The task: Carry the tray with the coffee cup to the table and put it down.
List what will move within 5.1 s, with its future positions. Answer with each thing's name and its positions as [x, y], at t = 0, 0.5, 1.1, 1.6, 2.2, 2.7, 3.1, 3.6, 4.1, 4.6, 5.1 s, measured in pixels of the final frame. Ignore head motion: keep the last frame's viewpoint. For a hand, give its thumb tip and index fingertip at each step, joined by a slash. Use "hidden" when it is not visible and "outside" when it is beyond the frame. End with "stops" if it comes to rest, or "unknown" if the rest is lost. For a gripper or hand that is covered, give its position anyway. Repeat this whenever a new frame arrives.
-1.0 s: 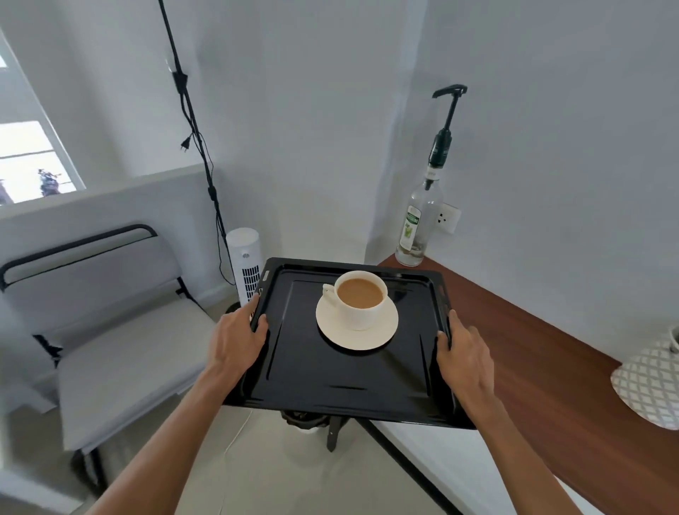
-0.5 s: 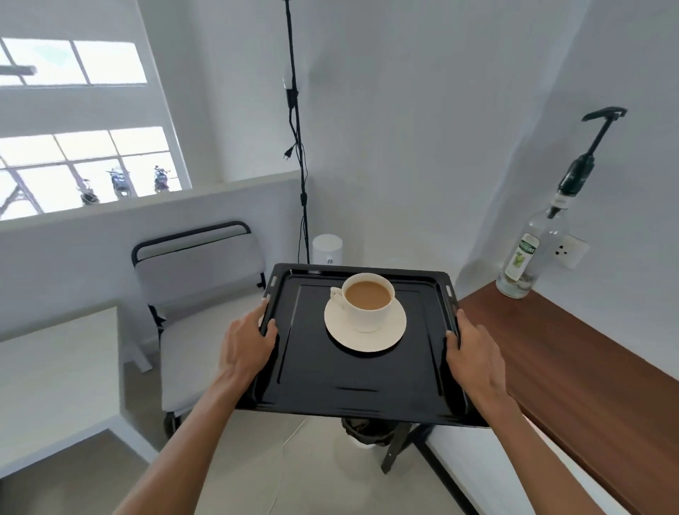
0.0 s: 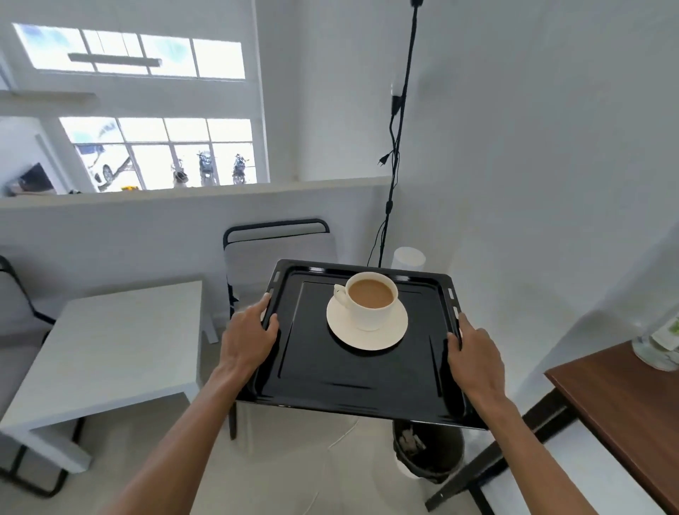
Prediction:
black tray with coffee cup and saucer: [361, 340] [264, 310] [173, 279] [115, 261] [79, 252] [99, 280] [123, 307] [133, 320] stops
left hand: [274, 312]/[266, 290] [170, 302]/[162, 284] [83, 279]/[73, 266] [25, 264]/[14, 252] [4, 248]/outside [39, 284]/[34, 272] [73, 310]/[69, 300] [87, 323]/[84, 315] stops
right hand: [455, 331]/[458, 321] [343, 286]/[347, 273] [244, 255]/[251, 240] [186, 237]/[196, 224] [147, 238]/[159, 226] [155, 267]/[163, 255] [171, 297]/[180, 286] [178, 311]/[186, 301] stops

